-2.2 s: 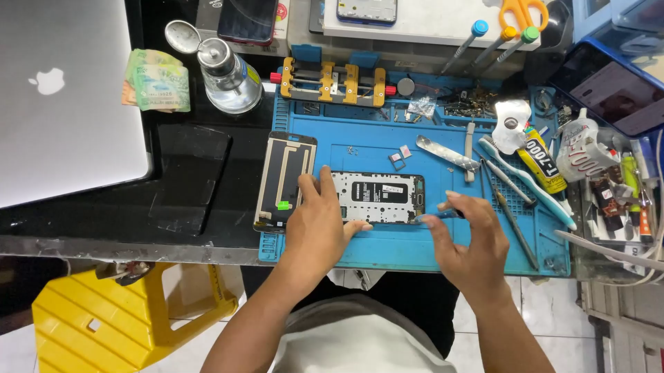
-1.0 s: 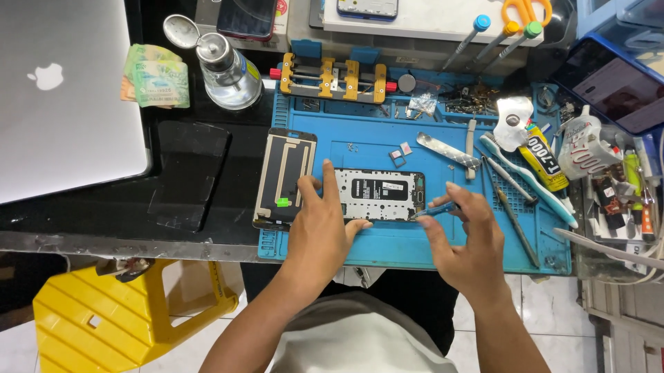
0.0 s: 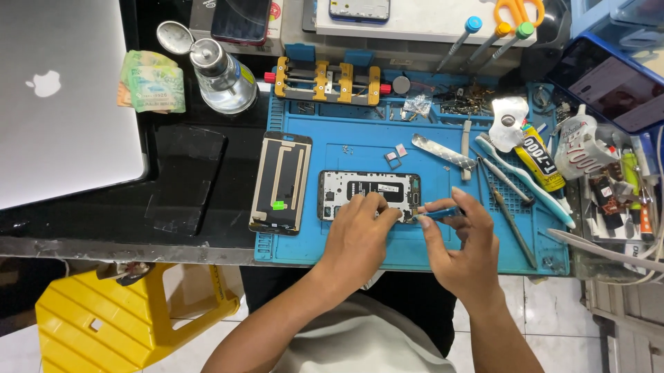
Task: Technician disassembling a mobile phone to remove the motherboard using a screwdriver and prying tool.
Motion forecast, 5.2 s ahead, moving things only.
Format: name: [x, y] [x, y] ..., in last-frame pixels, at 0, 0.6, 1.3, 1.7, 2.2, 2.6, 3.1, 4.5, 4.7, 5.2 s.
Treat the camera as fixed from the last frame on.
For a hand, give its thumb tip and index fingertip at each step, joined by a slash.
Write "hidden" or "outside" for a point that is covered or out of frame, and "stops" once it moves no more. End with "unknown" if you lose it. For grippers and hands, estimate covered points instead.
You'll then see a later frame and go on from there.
blue precision screwdriver: [442, 213] [472, 210] [481, 200] [469, 208] [461, 206] [465, 206] [477, 205] [481, 184] [466, 177] [461, 177]
left hand: [382, 220]/[396, 218] [401, 214]/[404, 219] [396, 213]/[403, 216] [396, 210]/[396, 210] [394, 208]/[397, 210] [410, 219]/[404, 213] [352, 146]/[350, 145] [342, 231]/[343, 171] stops
right hand: [426, 221]/[459, 190] [460, 214]/[518, 184] [478, 199]/[526, 176] [454, 211]/[513, 179] [446, 212]/[496, 180] [450, 212]/[503, 180] [470, 205]/[521, 184] [473, 186]/[538, 160] [459, 178]/[510, 152] [449, 179]/[492, 157]

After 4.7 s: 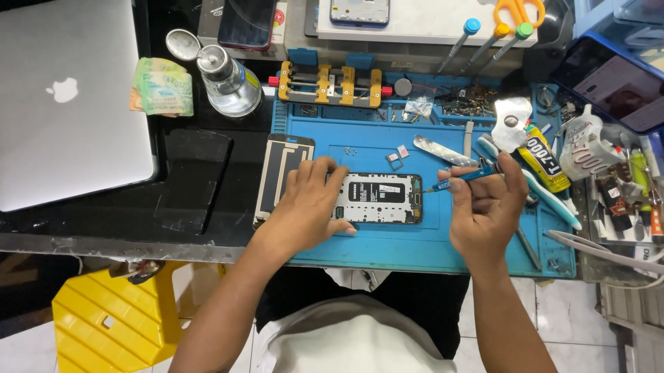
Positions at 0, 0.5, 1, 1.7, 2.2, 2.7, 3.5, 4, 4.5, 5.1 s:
blue precision screwdriver: [466, 178] [460, 179] [458, 183] [450, 178] [453, 176] [445, 181] [470, 166] [450, 182] [448, 175] [448, 175]
left hand: [343, 232]/[344, 173] [344, 233]/[343, 173] [344, 232]/[343, 173] [343, 232]/[343, 173] [343, 232]/[344, 173] [343, 232]/[343, 173] [346, 231]/[345, 172] [345, 227]/[356, 179] [343, 227]/[353, 179] [347, 218]/[345, 166]
right hand: [459, 180]/[509, 153] [449, 180]/[491, 158] [446, 182]/[491, 165] [447, 181]/[471, 157] [451, 185]/[478, 151] [431, 191]/[466, 160] [468, 174]/[497, 138] [453, 188]/[448, 171] [431, 209]/[427, 183] [432, 208]/[431, 186]

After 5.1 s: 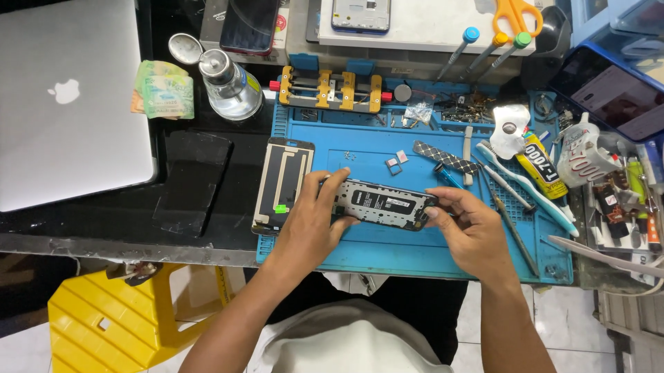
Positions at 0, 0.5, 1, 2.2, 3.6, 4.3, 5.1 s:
left hand: [348, 221]/[346, 169] [361, 227]/[338, 163] [351, 220]/[326, 157] [376, 188]/[376, 169] [356, 190]/[356, 176] stops
right hand: [432, 213]/[431, 191] [439, 204]/[435, 183] [442, 199]/[438, 179] [407, 218]/[418, 180] [439, 208]/[428, 199] [440, 208]/[427, 196] [430, 206]/[419, 196]

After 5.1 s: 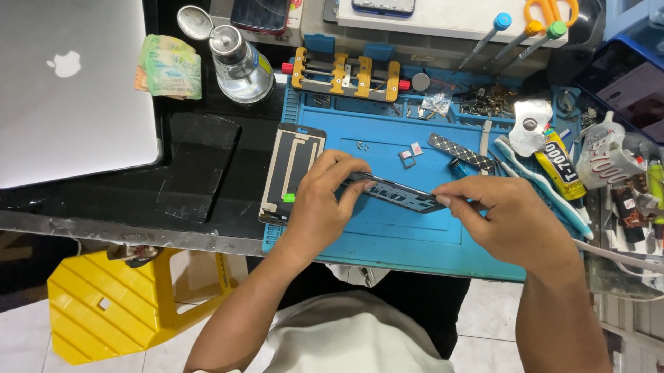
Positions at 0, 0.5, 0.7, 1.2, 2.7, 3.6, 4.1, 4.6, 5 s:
opened phone body with silver midframe: [393, 192] [392, 192] [391, 191] [390, 191] [388, 189] [380, 187] [384, 191] [392, 195] [393, 198]
left hand: [369, 181]/[369, 172] [368, 182]/[369, 173] [368, 182]/[369, 173] [368, 181]/[368, 174] [370, 181]/[369, 174] [374, 183]/[368, 175] [371, 186]/[367, 178] [369, 191]/[365, 180] [381, 197]/[366, 185]
right hand: [446, 203]/[435, 192] [440, 201]/[429, 197] [439, 203]/[428, 197] [427, 199]/[418, 194] [408, 191]/[399, 187] [390, 178]/[385, 188] [387, 176]/[372, 179] [471, 190]/[464, 180] [564, 177]/[576, 157]

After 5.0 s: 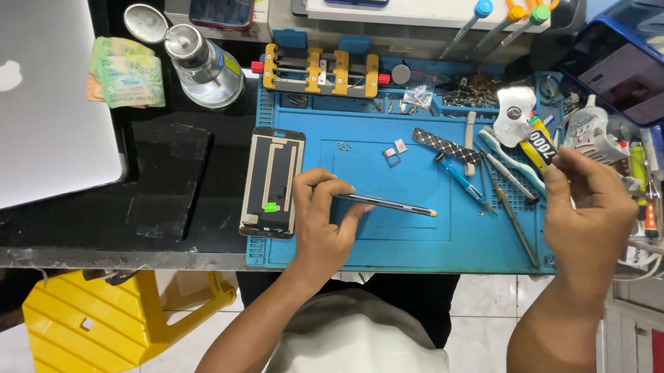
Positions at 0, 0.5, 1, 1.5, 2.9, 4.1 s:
small brown bottle with black label: [610, 201] [610, 201] [613, 200] [632, 193] stops
right hand: [551, 169]/[563, 148] [504, 269]/[496, 250] [609, 215]/[625, 202] [612, 210]/[620, 215] outside/[625, 343] [439, 235]/[431, 231]

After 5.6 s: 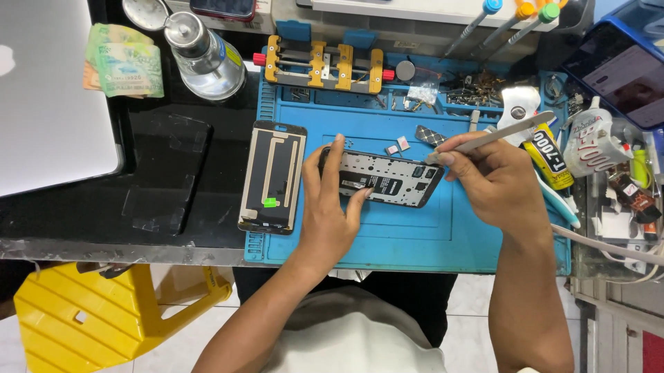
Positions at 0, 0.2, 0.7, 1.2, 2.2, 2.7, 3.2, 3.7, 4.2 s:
opened phone body with silver midframe: [381, 177] [380, 176] [380, 177] [374, 184] [371, 208] [370, 226] stops
blue precision screwdriver: [466, 180] [466, 180] [466, 180] [466, 180] [476, 169] [494, 160] [429, 158] [425, 159] [423, 165]
flat metal prying tool: [493, 136] [488, 131] [504, 134] [459, 209] [455, 206] [455, 206] hidden hidden hidden
left hand: [367, 190]/[339, 140] [368, 188]/[336, 138] [367, 190]/[335, 140] [345, 186]/[331, 153] [367, 249]/[336, 188] [366, 271]/[331, 215] [370, 275]/[332, 222] stops
right hand: [447, 154]/[440, 155] [443, 152]/[440, 157] [454, 147]/[453, 149] [472, 235]/[469, 219] [478, 185]/[481, 167] [473, 169]/[486, 159] [408, 173]/[458, 128] [403, 174]/[446, 134] [396, 179]/[440, 151]

